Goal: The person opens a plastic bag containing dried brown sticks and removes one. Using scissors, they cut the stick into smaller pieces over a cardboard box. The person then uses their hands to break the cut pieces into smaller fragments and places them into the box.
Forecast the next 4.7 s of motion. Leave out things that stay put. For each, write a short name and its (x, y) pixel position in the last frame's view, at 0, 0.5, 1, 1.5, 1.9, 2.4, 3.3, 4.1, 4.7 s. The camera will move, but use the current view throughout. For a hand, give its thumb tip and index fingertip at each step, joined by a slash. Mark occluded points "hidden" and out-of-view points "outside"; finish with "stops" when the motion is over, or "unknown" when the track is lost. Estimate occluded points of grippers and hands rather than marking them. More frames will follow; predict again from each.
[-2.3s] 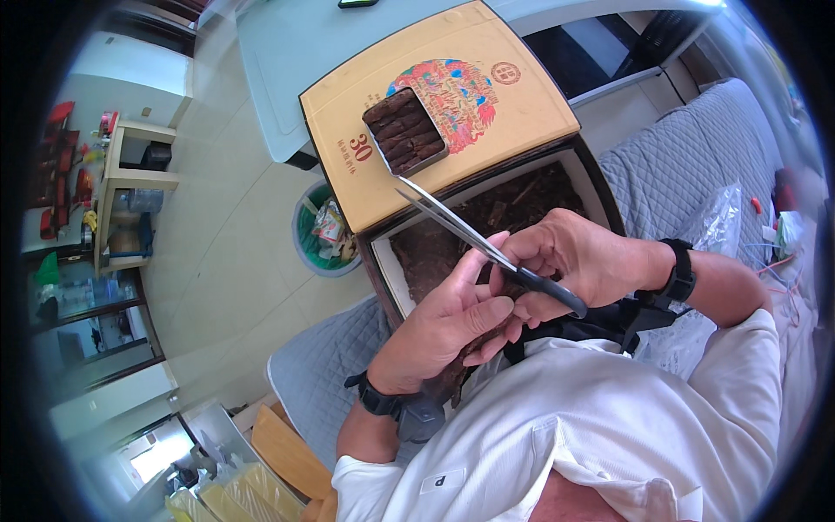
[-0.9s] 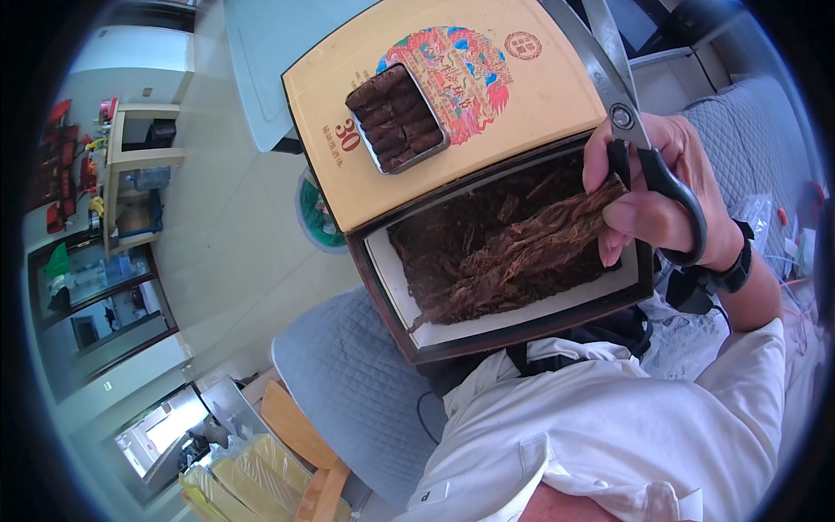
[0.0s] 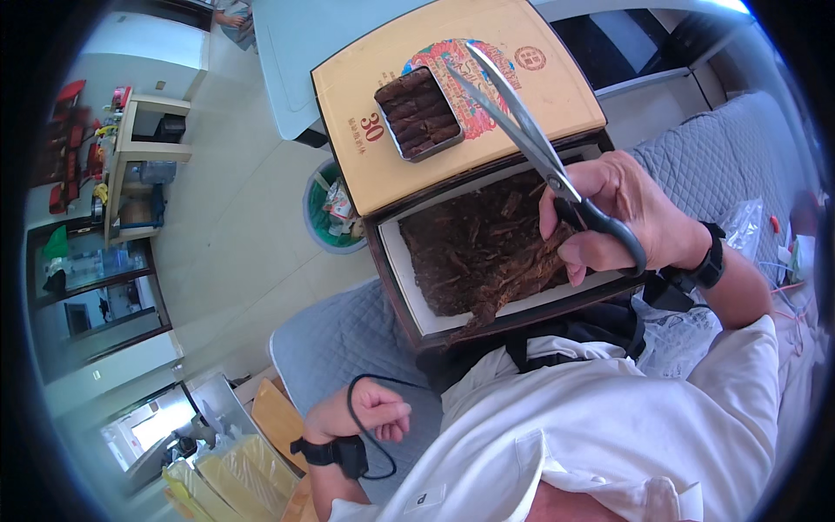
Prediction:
black-handled scissors: (557, 183) (550, 187) (584, 147) (593, 138) (576, 144) (554, 216) (554, 260) (526, 262) (524, 250)
long dried brown leaf stick: (515, 278) (512, 286) (530, 256) (548, 232) (538, 235) (523, 305) (462, 279) (485, 270) (478, 272)
left hand: (414, 420)/(411, 431) (389, 373)/(389, 361) (403, 345)/(411, 347) (445, 438)/(446, 445) (433, 437)/(430, 438) (491, 308)/(488, 252) (463, 268)/(485, 264) (488, 268)/(502, 274) (483, 246)/(503, 252)
right hand: (568, 255)/(550, 235) (559, 260)/(548, 241) (591, 228)/(574, 206) (607, 205)/(586, 187) (594, 216)/(575, 192) (576, 288)/(552, 267) (586, 308)/(592, 275) (549, 311)/(567, 278) (550, 280)/(556, 271)

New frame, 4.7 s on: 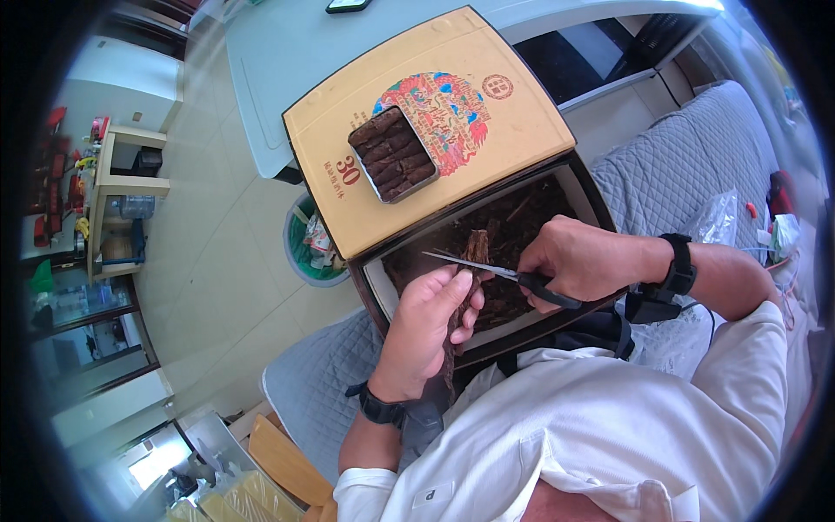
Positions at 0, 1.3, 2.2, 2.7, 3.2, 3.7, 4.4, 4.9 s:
black-handled scissors: (506, 273) (507, 273) (507, 245) (522, 292) (508, 289) (504, 287) (502, 273) (507, 276)
long dried brown leaf stick: (463, 298) (476, 317) (492, 322) (451, 318) (461, 310) (471, 301) (461, 301) (458, 316)
left hand: (466, 273)/(486, 276) (485, 292)/(485, 259) (495, 323)/(512, 321) (449, 297)/(471, 295) (459, 291)/(475, 293) (475, 291)/(492, 295) (463, 269)/(483, 277) (467, 274)/(482, 272)
right hand: (534, 299)/(538, 290) (535, 316)/(517, 293) (531, 306)/(511, 281) (556, 330)/(558, 299) (535, 329)/(545, 295) (531, 329)/(543, 296) (531, 298)/(531, 289) (540, 308)/(537, 297)

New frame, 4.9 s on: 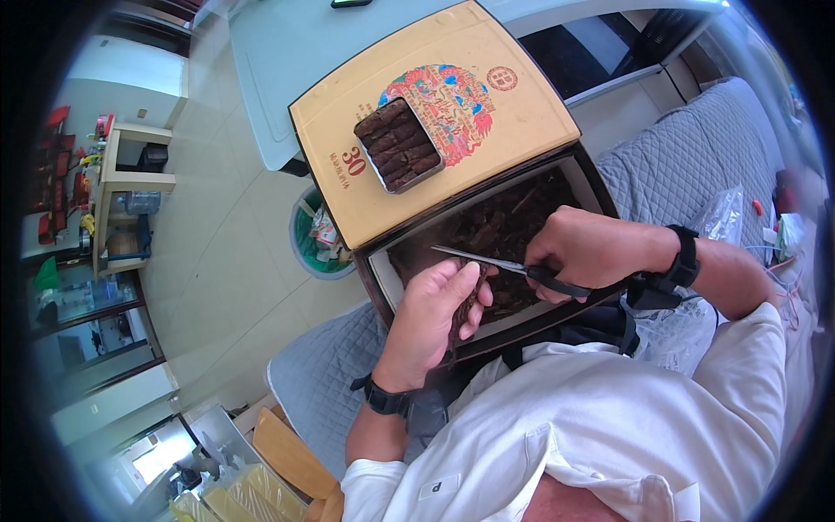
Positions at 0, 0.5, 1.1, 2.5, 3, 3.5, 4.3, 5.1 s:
black-handled scissors: (513, 268) (501, 274) (521, 239) (510, 283) (504, 277) (507, 266) (514, 277) (516, 279)
long dried brown leaf stick: (463, 307) (506, 320) (499, 307) (471, 285) (472, 281) (468, 281) (470, 290) (467, 300)
left hand: (472, 264)/(488, 263) (519, 320)/(513, 249) (489, 310)/(512, 315) (469, 286)/(483, 289) (468, 279)/(486, 283) (466, 266)/(487, 271) (471, 277)/(492, 285) (470, 280)/(487, 272)
right hand: (545, 300)/(543, 289) (527, 330)/(503, 310) (542, 290)/(525, 263) (537, 322)/(541, 291) (533, 309)/(535, 290) (537, 293)/(538, 285) (544, 305)/(540, 293) (546, 310)/(541, 295)

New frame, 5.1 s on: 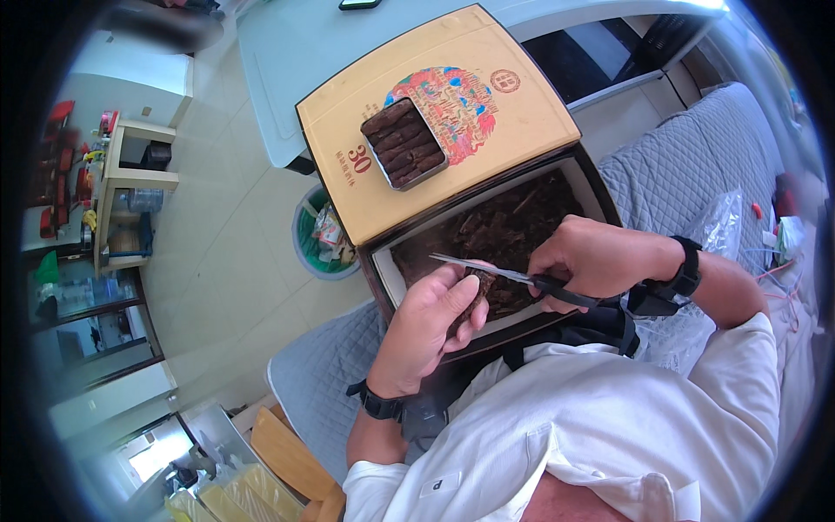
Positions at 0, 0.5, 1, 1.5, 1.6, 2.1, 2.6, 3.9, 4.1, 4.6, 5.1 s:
black-handled scissors: (518, 277) (507, 261) (522, 237) (533, 263) (525, 279) (511, 283) (507, 279) (504, 258) (503, 258) (512, 252) (536, 265)
long dried brown leaf stick: (470, 298) (508, 313) (511, 311) (452, 288) (452, 287) (467, 276) (481, 272) (497, 310) (506, 324) (511, 301) (452, 277)
left hand: (472, 277)/(490, 270) (512, 300)/(516, 262) (502, 309)/(529, 317) (442, 292)/(467, 291) (442, 287)/(466, 287) (458, 280)/(480, 286) (473, 280)/(492, 289) (506, 293)/(510, 260) (510, 295)/(525, 275) (493, 312)/(513, 318) (441, 294)/(463, 291)
right hand: (547, 307)/(543, 294) (530, 315)/(506, 291) (541, 296)/(527, 281) (559, 310)/(559, 279) (557, 318)/(560, 288) (541, 321)/(545, 293) (533, 320)/(542, 289) (520, 307)/(504, 281) (525, 320)/(510, 300) (530, 303)/(516, 283) (566, 313)/(566, 280)

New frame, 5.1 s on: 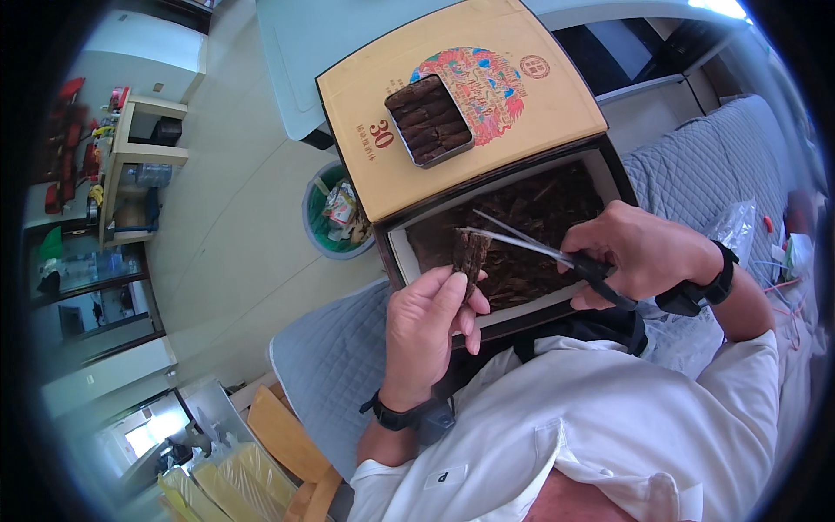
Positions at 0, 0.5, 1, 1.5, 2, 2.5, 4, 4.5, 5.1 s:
black-handled scissors: (556, 254) (533, 273) (533, 266) (535, 264) (532, 254) (540, 252) (556, 264) (530, 267) (530, 267)
long dried brown leaf stick: (470, 261) (492, 259) (492, 256) (493, 253) (491, 245) (490, 260) (465, 275) (496, 287) (496, 279)
left hand: (458, 277)/(480, 276) (481, 275)/(498, 278) (482, 269)/(500, 272) (483, 267)/(501, 274) (481, 251)/(499, 255) (479, 253)/(496, 255) (459, 287)/(459, 274) (497, 294)/(495, 279) (495, 284)/(495, 270)
right hand: (583, 304)/(584, 271) (559, 315)/(560, 282) (552, 311)/(559, 284) (553, 306)/(557, 281) (551, 285)/(552, 274) (558, 289)/(558, 271) (598, 262)/(583, 244) (588, 254)/(577, 236) (508, 240)/(496, 218)

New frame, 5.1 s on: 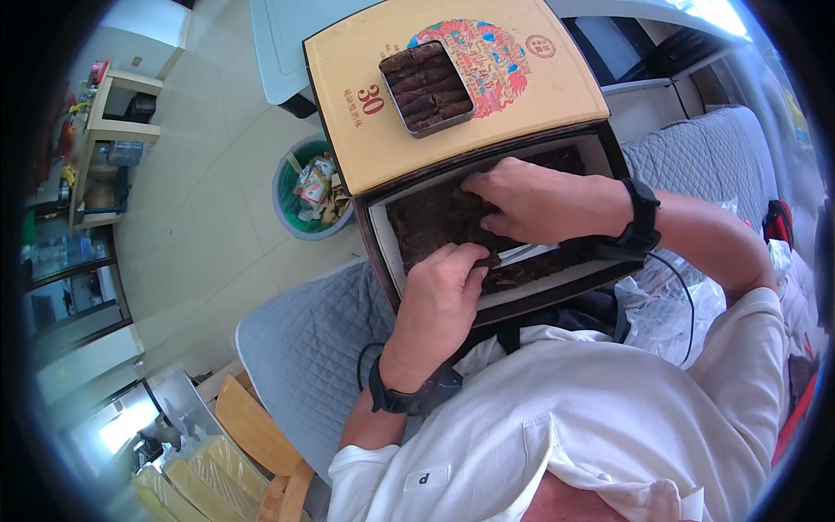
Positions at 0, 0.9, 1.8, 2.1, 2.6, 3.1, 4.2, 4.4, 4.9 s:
long dried brown leaf stick: (483, 261) (460, 251) (445, 232) (446, 232) (444, 227) (439, 224) (482, 240) (490, 239) (489, 233)
short cut brown leaf piece: hidden (512, 195) (497, 212) (493, 217) (469, 205) (475, 209) (496, 233) (503, 229) (502, 224)
left hand: (482, 267)/(482, 252) (459, 255)/(457, 246) (445, 238)/(442, 231) (444, 238)/(439, 231) (454, 236)/(438, 214) (443, 226)/(444, 206) (491, 246)/(484, 231) stops
right hand: (496, 222)/(483, 198) (533, 204)/(520, 204) (506, 236)/(513, 222) (493, 233)/(497, 228) (489, 223)/(499, 218) (494, 217)/(493, 213) (514, 250)/(514, 240) (526, 236)/(514, 231) (506, 244)/(513, 235)

